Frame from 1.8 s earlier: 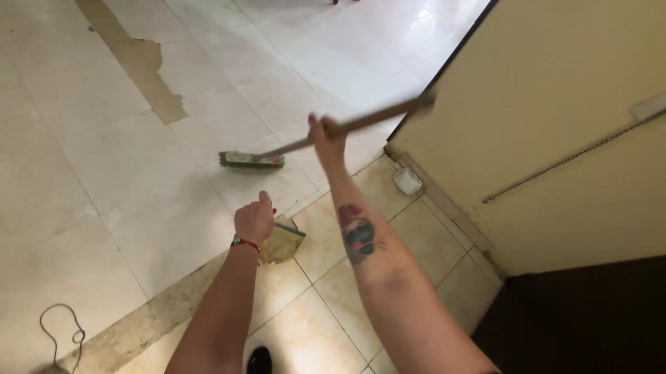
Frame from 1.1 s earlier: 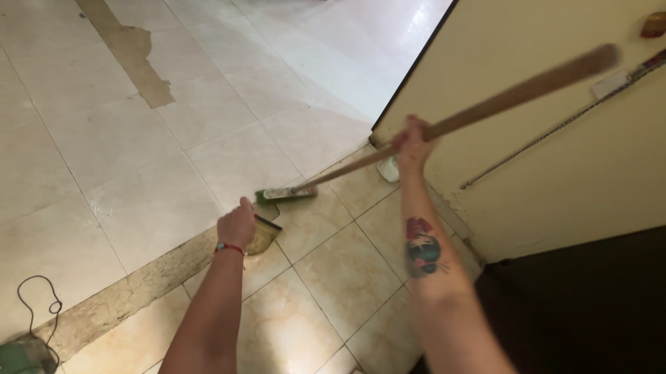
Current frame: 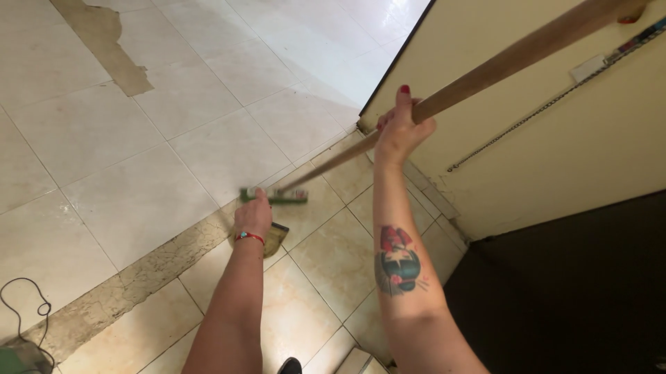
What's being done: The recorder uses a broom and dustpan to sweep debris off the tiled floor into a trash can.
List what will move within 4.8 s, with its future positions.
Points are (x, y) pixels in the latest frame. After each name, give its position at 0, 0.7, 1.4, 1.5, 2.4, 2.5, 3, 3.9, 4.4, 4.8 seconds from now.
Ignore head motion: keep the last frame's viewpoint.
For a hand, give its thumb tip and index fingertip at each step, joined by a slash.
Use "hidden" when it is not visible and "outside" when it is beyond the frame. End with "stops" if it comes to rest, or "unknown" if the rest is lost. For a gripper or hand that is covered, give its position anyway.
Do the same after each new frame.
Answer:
wooden broom with green bristles: (364, 145) (364, 155) (365, 162) (351, 162) (430, 146) (440, 153) (438, 133) (448, 53) (451, 49) (461, 41)
yellow long-handled dustpan: (266, 234) (266, 232) (273, 239) (274, 239) (273, 229) (273, 222) (316, 154) (386, 62) (389, 53) (378, 41)
left hand: (263, 196)/(259, 197) (260, 201)/(258, 198) (279, 210)/(276, 204) (275, 212)/(274, 204) (274, 195)/(269, 187) (281, 179)/(273, 172) (338, 109)/(329, 92) (426, 19)/(413, 9) (415, 14)/(400, 5) outside
right hand: (405, 86)/(400, 108) (407, 97)/(399, 118) (378, 105)/(375, 127) (365, 103)/(363, 124) (447, 98)/(445, 111) (453, 105)/(451, 117) (427, 116)/(443, 117) (444, 57)/(453, 63) (447, 59)/(464, 58) (367, 60)/(373, 39)

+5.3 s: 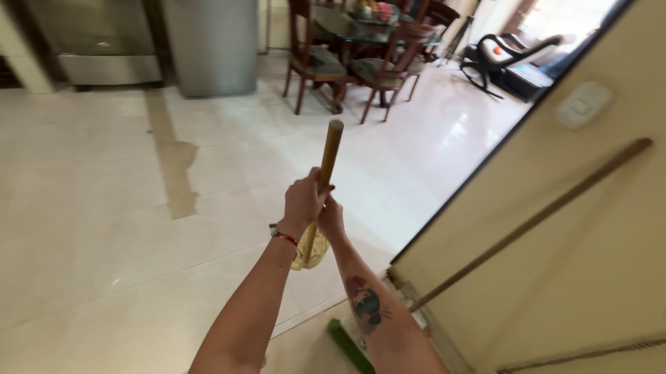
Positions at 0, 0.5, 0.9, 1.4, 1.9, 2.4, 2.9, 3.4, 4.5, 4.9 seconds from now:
yellow long-handled dustpan: (317, 208) (187, 196) (73, 172) outside outside outside outside outside outside outside
left hand: (334, 184)/(322, 179) (183, 162)/(168, 147) (48, 157)/(49, 156) outside outside outside outside outside outside outside
right hand: (312, 203)/(316, 192) (190, 212)/(193, 203) (89, 220)/(92, 210) outside outside outside outside outside outside outside

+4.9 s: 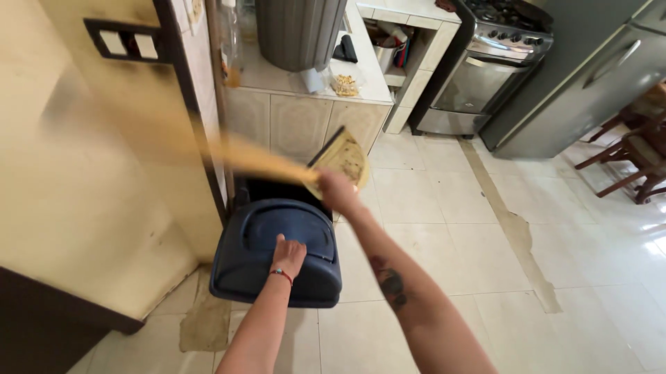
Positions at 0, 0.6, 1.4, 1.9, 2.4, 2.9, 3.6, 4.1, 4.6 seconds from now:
yellow long-handled dustpan: (307, 175) (298, 210) (300, 210) (315, 197) (392, 175) (424, 193) (425, 217) (430, 226) (432, 227)
dark blue trash can lid: (278, 249) (275, 250) (271, 248) (275, 253) (277, 242) (288, 212) (290, 202) (293, 201) (296, 202)
left hand: (297, 251)/(300, 253) (298, 247)/(300, 252) (301, 242)/(305, 228) (291, 252)/(297, 250) (285, 245)/(292, 242) (295, 227)/(299, 225) (292, 225)/(295, 223) (293, 226)/(297, 223) (300, 224)/(300, 220)
right hand: (320, 186)/(313, 175) (292, 223)/(285, 216) (283, 238)/(283, 231) (323, 202)/(317, 196) (380, 192)/(381, 185) (403, 206)/(407, 199) (402, 225)/(406, 219) (407, 232)/(412, 227) (409, 234)/(415, 228)

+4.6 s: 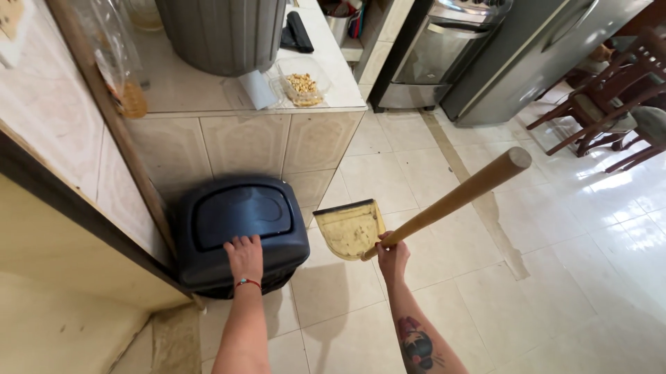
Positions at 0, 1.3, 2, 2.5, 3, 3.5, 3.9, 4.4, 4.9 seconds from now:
yellow long-handled dustpan: (401, 233) (565, 343) outside outside outside outside outside outside outside
dark blue trash can lid: (241, 229) (337, 303) hidden hidden hidden hidden hidden hidden hidden
left hand: (251, 247)/(251, 242) outside outside outside outside outside outside outside outside
right hand: (377, 242)/(382, 235) (551, 372)/(552, 369) outside outside outside outside outside outside outside

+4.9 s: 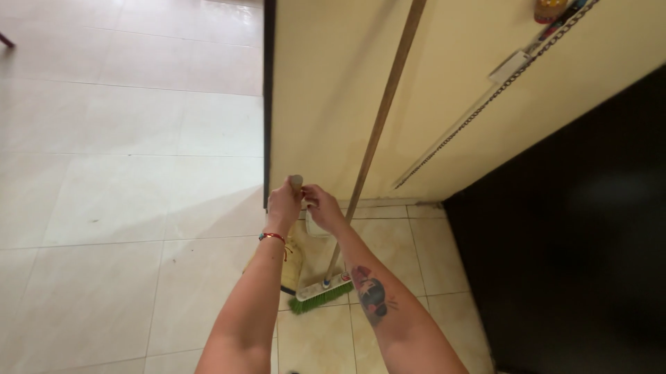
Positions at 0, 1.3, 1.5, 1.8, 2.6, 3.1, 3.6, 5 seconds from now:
yellow long-handled dustpan: (292, 234) (286, 217) (283, 207) (278, 207) (278, 207) hidden hidden hidden
left hand: (302, 193)/(296, 179) (293, 177)/(285, 157) (289, 183)/(285, 158) (272, 187)/(269, 164) (124, 88)/(117, 61) (66, 27)/outside outside outside
right hand: (310, 206)/(303, 188) (316, 208)/(307, 181) (316, 208)/(305, 180) (287, 196)/(283, 169) (157, 78)/(180, 54) (95, 22)/outside outside outside

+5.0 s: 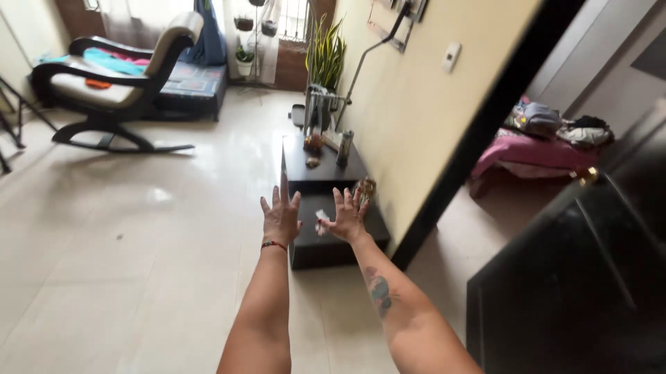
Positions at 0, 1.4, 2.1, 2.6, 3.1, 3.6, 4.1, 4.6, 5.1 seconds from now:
dark gray bottle: (344, 148) (344, 148) (344, 148) (401, 134) (395, 140) (368, 89) (324, 64) (233, 63) (126, 80)
left hand: (301, 218)/(298, 186) (345, 102)/(356, 85) (371, 121)/(382, 108) (383, 127)/(392, 111) (384, 128)/(392, 115) (372, 74)/(360, 60) (325, 50)/(316, 38) (248, 47)/(225, 34) (152, 57)/(117, 44)
right hand: (319, 219)/(336, 184) (358, 111)/(375, 100) (379, 124)/(394, 114) (393, 126)/(404, 117) (392, 126)/(396, 123) (367, 78)/(370, 73) (321, 56)/(324, 48) (239, 56)/(238, 44) (140, 69)/(135, 55)

